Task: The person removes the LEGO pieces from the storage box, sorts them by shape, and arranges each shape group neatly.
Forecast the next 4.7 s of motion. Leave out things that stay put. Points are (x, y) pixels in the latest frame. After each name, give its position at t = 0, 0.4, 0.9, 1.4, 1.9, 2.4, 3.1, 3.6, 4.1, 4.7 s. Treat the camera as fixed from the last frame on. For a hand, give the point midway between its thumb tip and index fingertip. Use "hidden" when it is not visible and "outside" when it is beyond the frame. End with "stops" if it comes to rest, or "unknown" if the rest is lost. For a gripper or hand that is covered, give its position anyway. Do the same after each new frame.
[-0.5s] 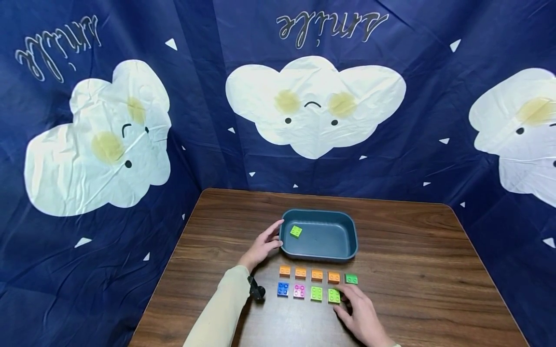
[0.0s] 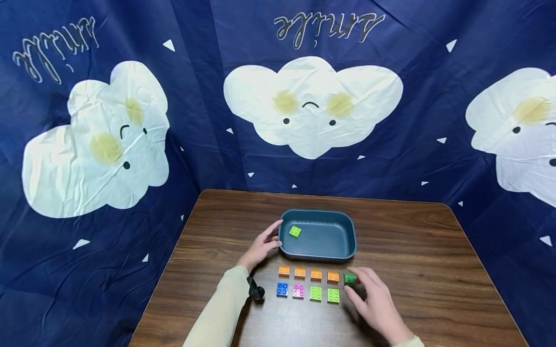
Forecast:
lime green square LEGO brick: (295, 231) (295, 231) (295, 231) (295, 231) (297, 238) (307, 242) (322, 241) (347, 272) (353, 299) (352, 298)
right hand: (340, 280) (322, 247) (297, 237) (285, 236) (288, 246) (300, 244) (309, 242) (336, 273) (343, 301) (342, 299)

